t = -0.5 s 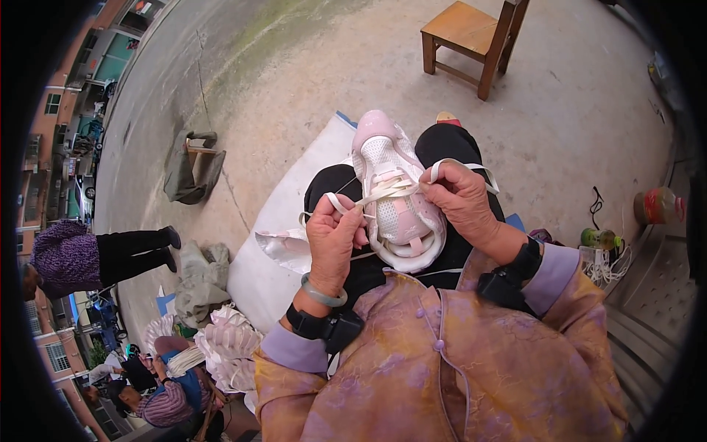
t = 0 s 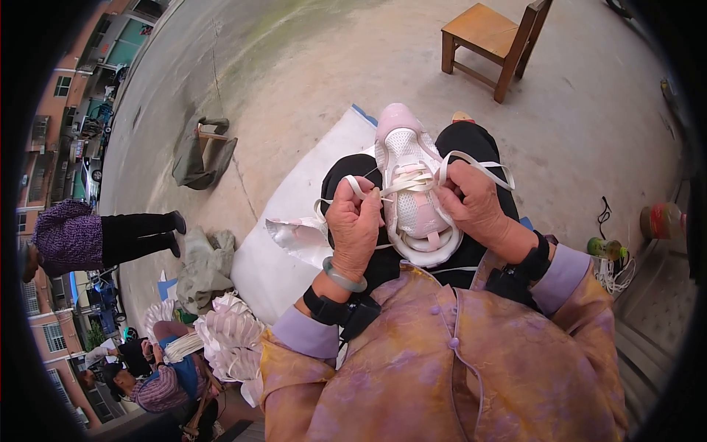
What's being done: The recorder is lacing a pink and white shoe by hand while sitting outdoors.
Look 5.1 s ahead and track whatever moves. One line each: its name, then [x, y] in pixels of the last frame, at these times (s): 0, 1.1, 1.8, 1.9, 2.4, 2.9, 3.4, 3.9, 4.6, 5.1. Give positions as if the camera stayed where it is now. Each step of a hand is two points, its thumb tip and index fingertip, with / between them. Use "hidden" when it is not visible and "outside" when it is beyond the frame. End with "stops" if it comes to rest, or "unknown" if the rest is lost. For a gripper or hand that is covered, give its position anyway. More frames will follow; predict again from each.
pink and white shoe: [413, 188] [406, 187] [405, 182] [407, 177] [403, 179] [407, 175] [410, 176] [406, 179] stops
white shoelace: [412, 182] [402, 177] [394, 170] [396, 157] [410, 169] [417, 172] [408, 170] [411, 175] [415, 176] [400, 170]
left hand: [377, 190]/[373, 188] [396, 217]/[386, 188] [387, 185]/[381, 164] [384, 178]/[377, 155] [383, 201]/[367, 173] [389, 174]/[389, 159] [331, 168]/[334, 162] [368, 184]/[368, 176] [483, 252]/[485, 259] [265, 169]/[266, 169]
right hand: [441, 192]/[444, 186] [402, 201]/[404, 199] [399, 179]/[402, 181] [397, 171]/[402, 174] [504, 172]/[506, 171] [560, 203]/[563, 203] [581, 207]/[583, 204] [656, 224]/[654, 220] [512, 249]/[511, 240] [434, 219]/[429, 194]

